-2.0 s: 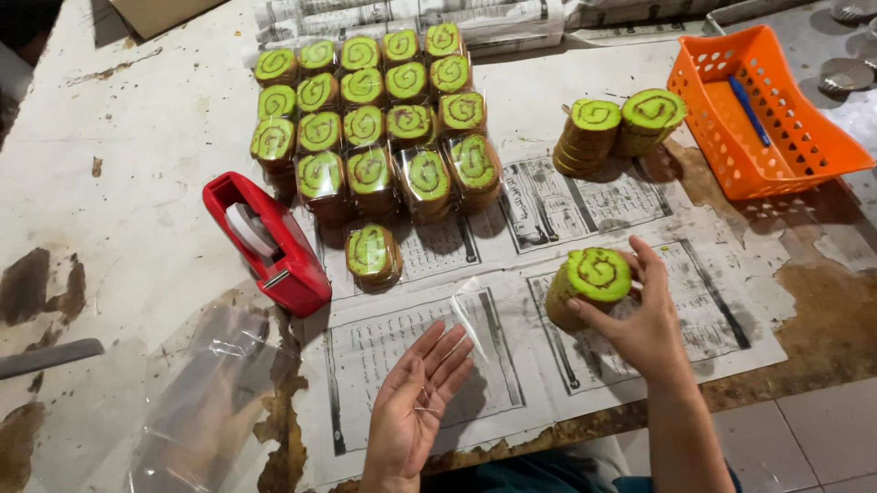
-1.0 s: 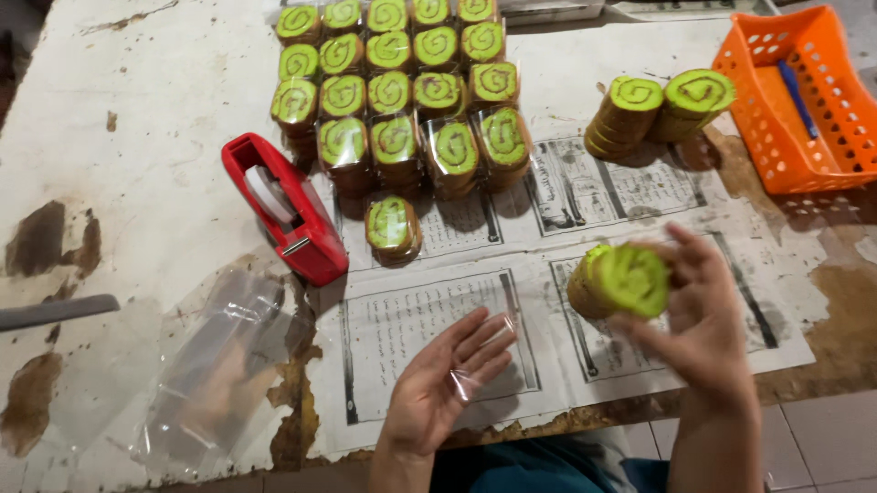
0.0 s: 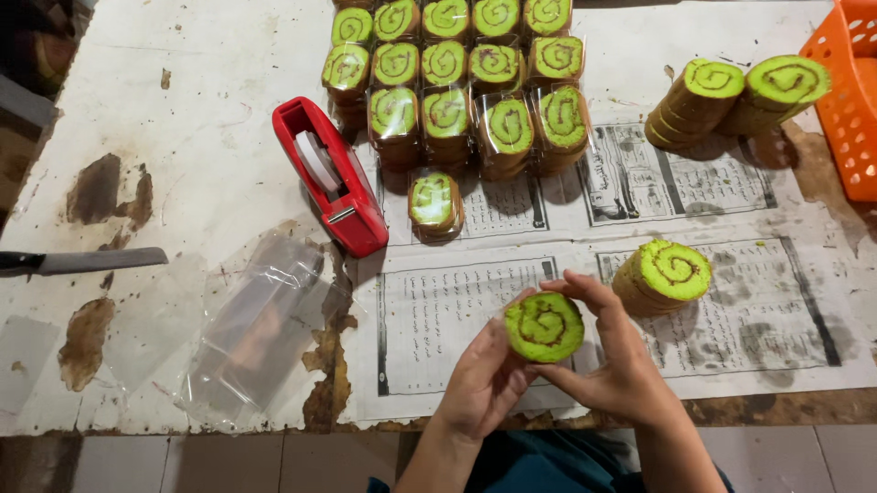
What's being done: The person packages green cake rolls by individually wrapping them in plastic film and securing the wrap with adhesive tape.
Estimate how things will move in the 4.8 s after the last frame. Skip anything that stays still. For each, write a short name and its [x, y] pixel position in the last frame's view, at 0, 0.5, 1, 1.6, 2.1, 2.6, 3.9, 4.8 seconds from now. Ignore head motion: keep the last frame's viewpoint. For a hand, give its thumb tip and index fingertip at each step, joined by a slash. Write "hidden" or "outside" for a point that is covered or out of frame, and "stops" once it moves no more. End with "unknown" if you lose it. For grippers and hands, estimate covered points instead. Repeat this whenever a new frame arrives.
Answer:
green swirl cake slice: [544, 327] [533, 341] [520, 333] [497, 333] [508, 341] [513, 344] [509, 338] [498, 333]
clear plastic film sheet: [537, 336] [533, 341] [526, 333] [512, 332] [515, 341] [516, 346] [510, 335] [499, 330]
left hand: [504, 325]/[531, 291] [521, 350]/[530, 312] [522, 341]/[522, 314] [503, 344]/[502, 304] [513, 351]/[513, 313] [527, 358]/[513, 317] [521, 346]/[519, 309] [513, 346]/[506, 305]
right hand: [534, 366]/[568, 276] [528, 376]/[547, 288] [529, 404]/[555, 279] [570, 318]/[578, 337] [544, 335]/[578, 361] [537, 370]/[563, 376] [524, 338]/[530, 317] [514, 335]/[520, 313]

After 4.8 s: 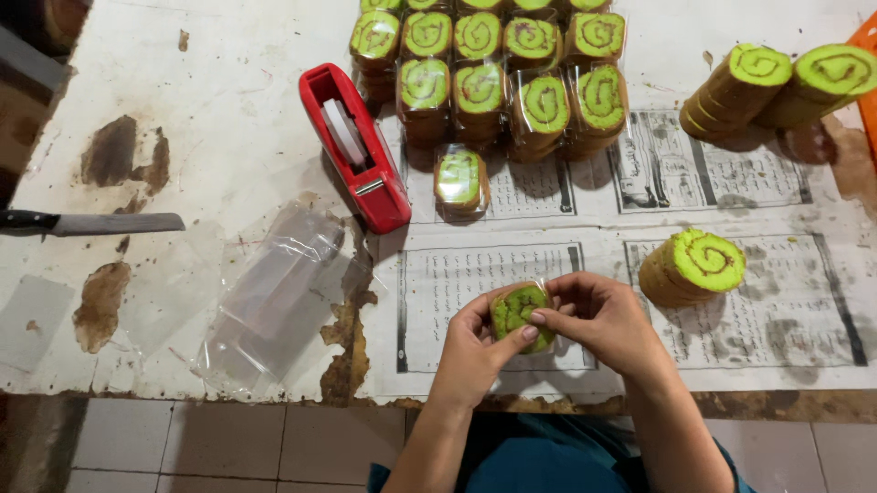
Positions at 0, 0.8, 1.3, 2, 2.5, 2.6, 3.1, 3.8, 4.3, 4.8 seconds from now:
green swirl cake slice: [521, 316] [397, 323] [364, 339] [374, 337] [387, 339] [392, 336] [439, 334] [454, 331] [481, 340] [463, 195]
clear plastic film sheet: [522, 314] [399, 322] [365, 338] [375, 335] [390, 337] [395, 336] [439, 334] [454, 331] [484, 340] [462, 195]
piece of clear adhesive tape: hidden hidden [362, 175] [384, 201] [407, 213] [420, 251] [454, 336] [463, 327] hidden hidden
left hand: [538, 329]/[530, 288] [406, 333]/[395, 301] [369, 352]/[362, 322] [381, 350]/[372, 316] [398, 350]/[384, 314] [403, 347]/[386, 308] [455, 343]/[433, 300] [462, 348]/[445, 305] [462, 340]/[470, 308] [456, 216]/[441, 203]
right hand: [535, 319]/[542, 297] [409, 285]/[414, 262] [364, 173]/[383, 194] [383, 204]/[393, 223] [403, 212]/[411, 222] [419, 252]/[432, 267] [460, 343]/[484, 347] [467, 328]/[511, 339] [502, 331]/[501, 336] [545, 295]/[534, 289]

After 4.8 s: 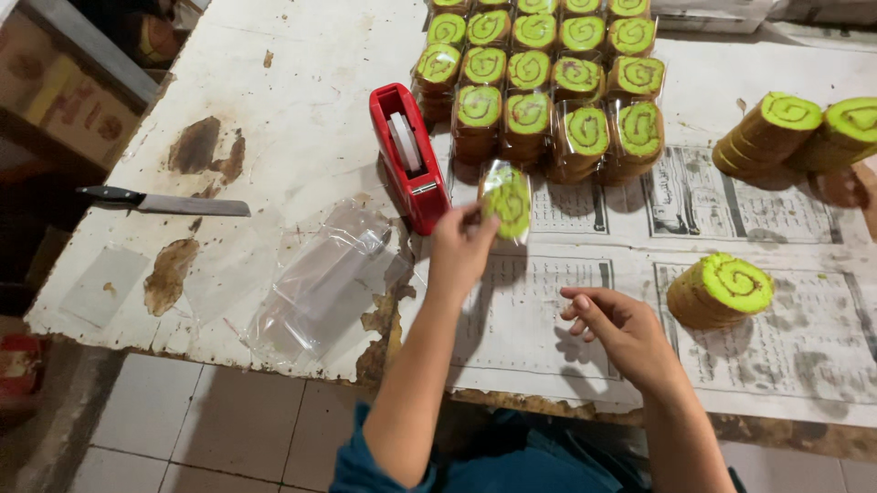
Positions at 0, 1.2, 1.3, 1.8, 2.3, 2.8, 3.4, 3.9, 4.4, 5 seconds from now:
green swirl cake slice: [507, 203] [503, 179] stops
clear plastic film sheet: [506, 203] [503, 179] stops
clear plastic film sheet: hidden [366, 300] [367, 299] [515, 342] [562, 339] [588, 345] [548, 318] [566, 318] [553, 320] [551, 318]
left hand: [500, 220]/[485, 209] [403, 293]/[392, 278] [401, 294]/[391, 277] [545, 334]/[551, 316] [541, 346]/[574, 310] [574, 348]/[602, 314] [537, 308]/[563, 288] [556, 308]/[584, 292] [543, 309]/[571, 291] [536, 310]/[567, 289]
right hand: [578, 298]/[567, 294] [548, 329]/[527, 331] [548, 328]/[528, 330] [562, 323]/[545, 305] [645, 337]/[619, 328] [653, 329]/[634, 311] [686, 303]/[782, 269] [705, 294]/[798, 265] [742, 296]/[801, 272] [701, 315]/[798, 266]

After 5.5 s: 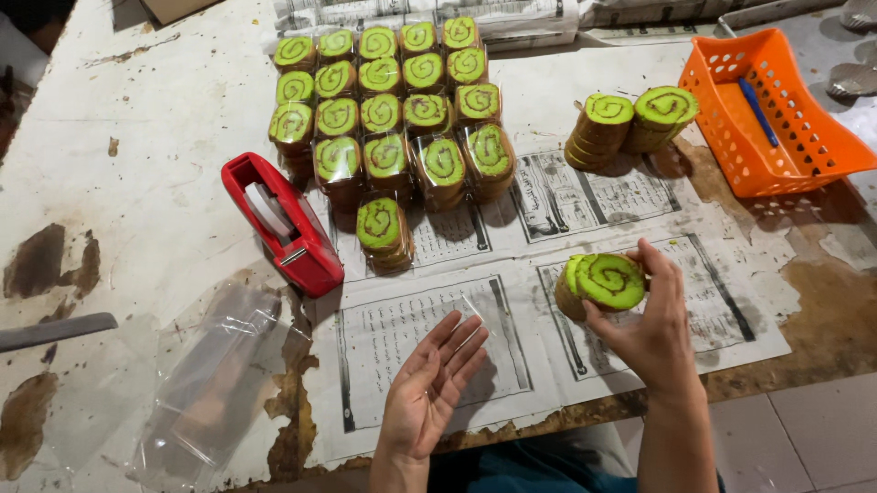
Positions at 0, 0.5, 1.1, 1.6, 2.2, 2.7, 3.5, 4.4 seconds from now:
green swirl cake slice: [610, 281] [535, 326] [490, 348] [479, 346] [479, 346] [465, 358] [452, 366] [469, 366]
clear plastic film sheet: [452, 345] [472, 345] [479, 337] [491, 335] [482, 350] [477, 355] [472, 354] [472, 367]
left hand: [438, 351]/[457, 317] [444, 357]/[470, 324] [399, 353]/[463, 332] [438, 359]/[474, 326] [415, 360]/[479, 326] [455, 351]/[467, 333] [449, 362]/[454, 348] [478, 368]/[480, 344]
right hand: [591, 307]/[643, 241] [524, 363]/[543, 289] [485, 389]/[501, 306] [473, 390]/[489, 306] [476, 397]/[485, 305] [473, 392]/[471, 326] [516, 336]/[521, 304] [486, 394]/[505, 393]

